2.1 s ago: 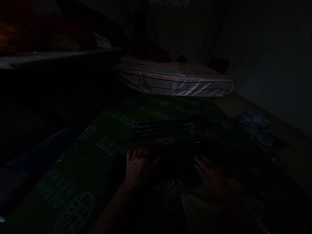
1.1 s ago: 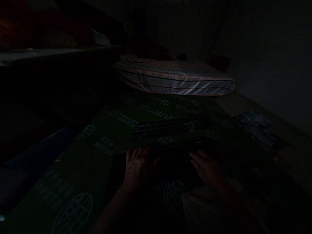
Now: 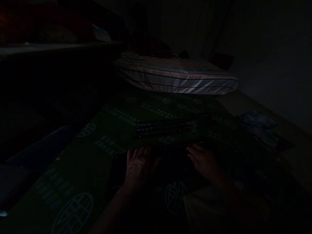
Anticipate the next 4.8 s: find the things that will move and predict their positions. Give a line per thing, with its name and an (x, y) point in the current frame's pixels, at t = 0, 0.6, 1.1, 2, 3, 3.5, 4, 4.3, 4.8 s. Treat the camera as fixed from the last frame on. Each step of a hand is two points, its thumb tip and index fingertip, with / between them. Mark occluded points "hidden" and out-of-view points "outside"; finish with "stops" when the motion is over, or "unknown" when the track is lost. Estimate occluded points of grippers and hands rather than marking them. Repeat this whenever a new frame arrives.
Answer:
right hand: (190, 154)/(185, 150) (188, 153)/(183, 153) (186, 153)/(182, 153) (186, 153)/(183, 155) (189, 155)/(182, 150) (183, 159)/(182, 150) stops

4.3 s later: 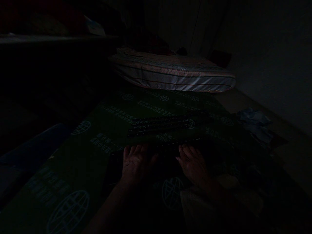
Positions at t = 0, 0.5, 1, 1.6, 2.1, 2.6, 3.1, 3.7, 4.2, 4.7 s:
left hand: (155, 154)/(148, 147) (156, 154)/(148, 147) (156, 154)/(148, 146) (162, 153)/(163, 147) (182, 149)/(184, 148) (168, 146)/(170, 145) (150, 149)/(151, 146) (152, 149)/(153, 146) (175, 145)/(180, 145) (181, 148)/(184, 146)
right hand: (178, 158)/(178, 148) (179, 157)/(178, 148) (185, 152)/(178, 149) (188, 148)/(184, 147) (188, 150)/(186, 149) (187, 147)/(186, 147) (186, 148)/(184, 150) stops

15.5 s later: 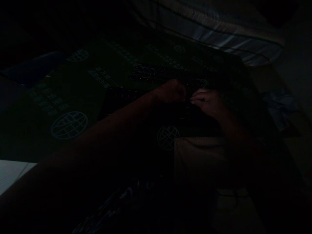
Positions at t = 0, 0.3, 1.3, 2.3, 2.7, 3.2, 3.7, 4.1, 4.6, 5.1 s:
right hand: (190, 101)/(188, 104) (190, 101)/(189, 103) (191, 101)/(189, 102) (190, 102)/(189, 103) (190, 102)/(189, 103) (189, 102)/(189, 103) (189, 103)/(188, 105) (189, 103)/(188, 106) (191, 104)/(187, 109) (189, 105)/(183, 109)

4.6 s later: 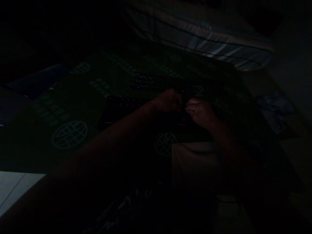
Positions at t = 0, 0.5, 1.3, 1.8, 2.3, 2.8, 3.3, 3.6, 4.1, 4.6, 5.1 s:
left hand: (178, 110)/(180, 109) (176, 110)/(179, 111) (167, 106)/(175, 101) (167, 107)/(171, 104) (171, 110)/(175, 105) (172, 114)/(177, 110) (171, 113)/(177, 107) (170, 113)/(177, 107) (170, 116)/(177, 108) (172, 115)/(176, 108) (174, 113)/(176, 106)
right hand: (187, 111)/(184, 116) (186, 111)/(180, 115) (186, 113)/(182, 110) (180, 115)/(179, 111) (196, 106)/(191, 103) (180, 116)/(178, 111) (179, 115)/(178, 109) (188, 107)/(187, 103) (190, 106)/(188, 104) (190, 105)/(188, 104) (190, 101)/(190, 103)

